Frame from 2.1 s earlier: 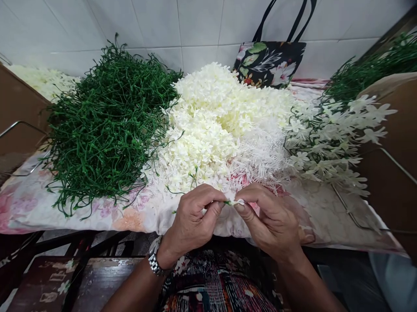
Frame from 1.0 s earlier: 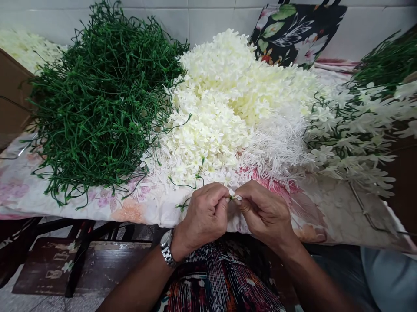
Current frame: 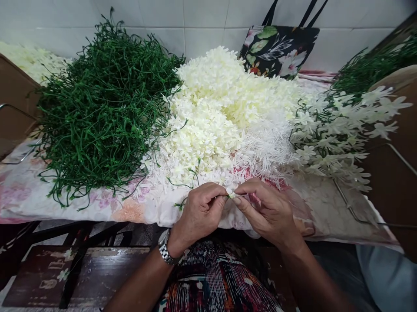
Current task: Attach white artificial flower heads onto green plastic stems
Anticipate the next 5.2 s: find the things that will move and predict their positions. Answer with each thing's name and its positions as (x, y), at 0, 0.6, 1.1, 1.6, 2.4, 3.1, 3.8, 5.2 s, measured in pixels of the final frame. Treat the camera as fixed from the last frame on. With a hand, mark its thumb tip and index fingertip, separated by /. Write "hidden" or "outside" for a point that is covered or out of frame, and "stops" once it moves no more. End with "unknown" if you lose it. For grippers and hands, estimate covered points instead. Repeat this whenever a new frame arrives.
green branched plastic stem: (225, 197) (221, 194) (218, 193) (221, 192) (228, 190) (216, 203) (224, 177) (211, 174)
white flower head: (231, 194) (225, 190) (222, 189) (228, 189) (245, 189) (232, 208) hidden hidden
white plastic stamen: hidden hidden hidden hidden hidden hidden (244, 173) (236, 182)
left hand: (222, 196)/(227, 205) (218, 194)/(220, 205) (216, 193)/(219, 205) (218, 193)/(221, 202) (216, 211)/(232, 194) (209, 180)/(218, 180) (217, 180)/(224, 180) (212, 177)/(213, 182)
right hand: (237, 196)/(235, 197) (229, 193)/(229, 198) (226, 191)/(225, 199) (233, 194)/(231, 188) (244, 190)/(244, 192) (239, 206)/(236, 206) (251, 176)/(246, 181) (240, 183)/(235, 182)

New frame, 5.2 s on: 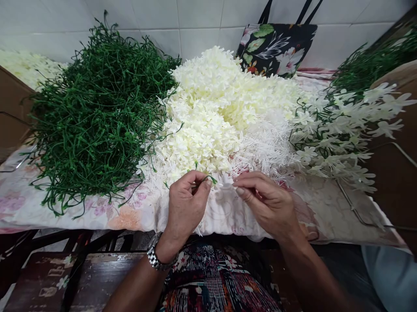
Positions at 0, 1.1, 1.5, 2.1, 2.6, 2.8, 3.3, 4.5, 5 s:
green branched plastic stem: (208, 179) (211, 180) (213, 180) (218, 187) (224, 197) (223, 199) (226, 200) (217, 196) (221, 196)
white flower head: hidden hidden hidden (216, 188) (221, 193) (221, 194) (221, 199) (235, 198) (232, 197)
left hand: (209, 182)/(211, 187) (211, 183)/(212, 188) (213, 183)/(212, 189) (215, 186)/(218, 192) (215, 194)/(224, 198) (212, 196)/(218, 192) (219, 194)/(226, 198) (215, 195)/(221, 198) (216, 197)/(223, 198)
right hand: (239, 187)/(234, 187) (242, 189)/(238, 183) (241, 189)/(239, 194) (229, 186)/(224, 193) (231, 191)/(227, 197) (230, 196)/(224, 199) (230, 198)/(225, 200) (236, 197)/(235, 202) (235, 196)/(233, 200)

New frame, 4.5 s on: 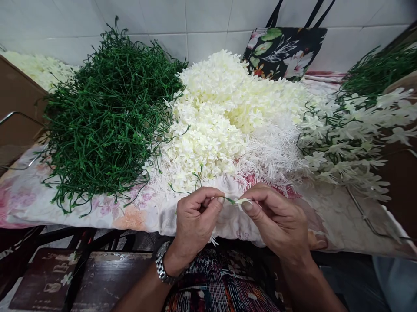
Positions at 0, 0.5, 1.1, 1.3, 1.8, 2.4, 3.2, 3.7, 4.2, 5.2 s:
green branched plastic stem: (223, 199) (227, 200) (228, 201) (227, 199) (223, 198) (222, 197) (228, 199) (225, 198) (224, 206) (234, 202)
white flower head: (242, 202) (239, 201) (237, 202) (235, 200) (229, 199) (228, 198) (234, 198) (230, 198) (235, 205) (246, 203)
left hand: (220, 198)/(227, 201) (222, 200)/(229, 201) (223, 199)/(232, 206) (223, 198)/(228, 207) (220, 197)/(225, 208) (220, 198)/(224, 207) (224, 199)/(228, 210) (219, 199)/(225, 209) (227, 203)/(231, 211) (232, 204)/(237, 198)
right hand: (242, 201)/(241, 207) (242, 200)/(240, 204) (240, 198)/(235, 205) (238, 196)/(234, 204) (235, 196)/(229, 204) (232, 195)/(227, 201) (236, 195)/(235, 203) (235, 194)/(231, 204) (243, 206)/(240, 198) (255, 202)/(254, 207)

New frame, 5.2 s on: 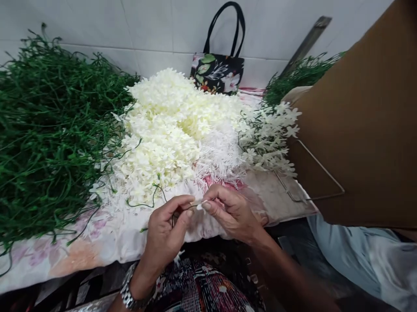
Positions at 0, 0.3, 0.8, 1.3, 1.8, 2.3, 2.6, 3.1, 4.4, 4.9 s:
green branched plastic stem: (190, 206) (281, 164) hidden hidden hidden hidden hidden hidden hidden hidden
green branched plastic stem: (154, 196) (154, 196) (160, 194) (160, 217) (130, 229) (151, 233) (161, 230) (172, 215) (143, 213) (145, 218)
white flower head: (200, 205) (317, 157) hidden hidden hidden hidden hidden hidden hidden hidden
white plastic stamen: hidden hidden hidden hidden hidden hidden hidden (207, 196) (165, 213) (166, 215)
left hand: (189, 209)/(193, 202) (168, 208)/(172, 196) (155, 198)/(156, 202) (147, 206)/(154, 211) (116, 223)/(114, 232) (161, 238)/(162, 229) (174, 232)/(176, 246) (165, 204)/(173, 200) (162, 212)/(156, 207) (162, 215)/(161, 210)
right hand: (207, 202)/(207, 207) (312, 157)/(311, 154) (258, 174)/(252, 167) (183, 202)/(177, 203) (173, 212)/(165, 211) (170, 224)/(163, 230) (173, 242)/(163, 247) (214, 196)/(209, 200) (172, 218)/(165, 224) (173, 217)/(167, 225)

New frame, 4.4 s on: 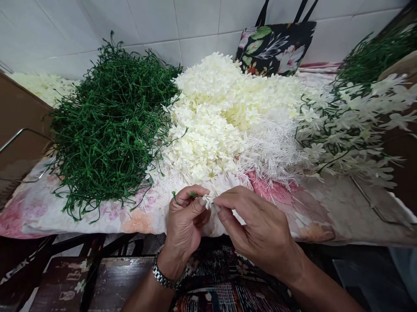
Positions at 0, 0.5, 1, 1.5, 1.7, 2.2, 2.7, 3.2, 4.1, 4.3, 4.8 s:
green branched plastic stem: (194, 197) (195, 201) (196, 203) (210, 209) (212, 212) (218, 215) (218, 215) (216, 214) (218, 219) stops
white flower head: (208, 200) (211, 203) (213, 204) (220, 205) (226, 207) (223, 210) (221, 210) (220, 208) (221, 210) (221, 208) (224, 212)
left hand: (212, 199)/(204, 193) (211, 201)/(208, 197) (211, 201)/(208, 202) (210, 206)/(218, 204) (213, 211)/(227, 203) (211, 219)/(227, 219) (213, 212)/(222, 225) (211, 213)/(216, 229) (212, 217)/(213, 232) (213, 212)/(214, 229) (213, 214)/(222, 226)
right hand: (221, 206)/(214, 211) (220, 206)/(214, 212) (215, 212)/(213, 200) (224, 205)/(220, 207) (229, 205)/(229, 211) (230, 206)/(223, 216) (231, 208)/(225, 219) (225, 206)/(223, 215) (222, 208)/(225, 216) (223, 210)/(222, 211) (226, 211)/(226, 217)

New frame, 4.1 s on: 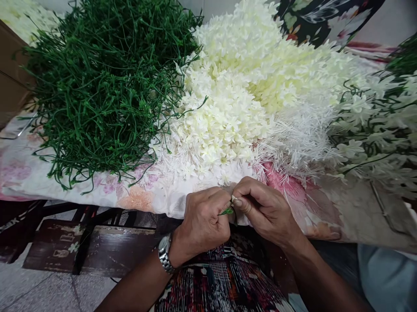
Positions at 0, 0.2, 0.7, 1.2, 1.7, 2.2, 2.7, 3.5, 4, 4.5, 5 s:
green branched plastic stem: (229, 207) (227, 203) (229, 206) (226, 206) (224, 207) (222, 209) (218, 207) (226, 209) (226, 205) (221, 203) (213, 205)
white flower head: (233, 198) (235, 197) (238, 201) (235, 200) (231, 200) (229, 199) (223, 196) (234, 205) (233, 199) (236, 217) (235, 220)
white plastic stamen: hidden hidden hidden hidden (238, 195) (236, 195) (239, 198) (246, 204) hidden hidden hidden
left hand: (221, 204)/(222, 220) (223, 199)/(224, 217) (224, 202)/(232, 215) (225, 201)/(221, 221) (224, 202)/(225, 222) (218, 206)/(218, 221) (215, 204)/(214, 219) (224, 202)/(229, 218) (222, 202)/(218, 220) (219, 194)/(230, 202) (202, 192)/(219, 203)
right hand: (235, 196)/(237, 206) (237, 199)/(235, 199) (240, 201)/(239, 206) (236, 201)/(237, 208) (232, 200)/(236, 207) (228, 200)/(236, 207) (222, 196)/(234, 206) (245, 203)/(239, 208) (241, 200)/(234, 204) (245, 216)/(237, 217) (265, 193)/(259, 197)

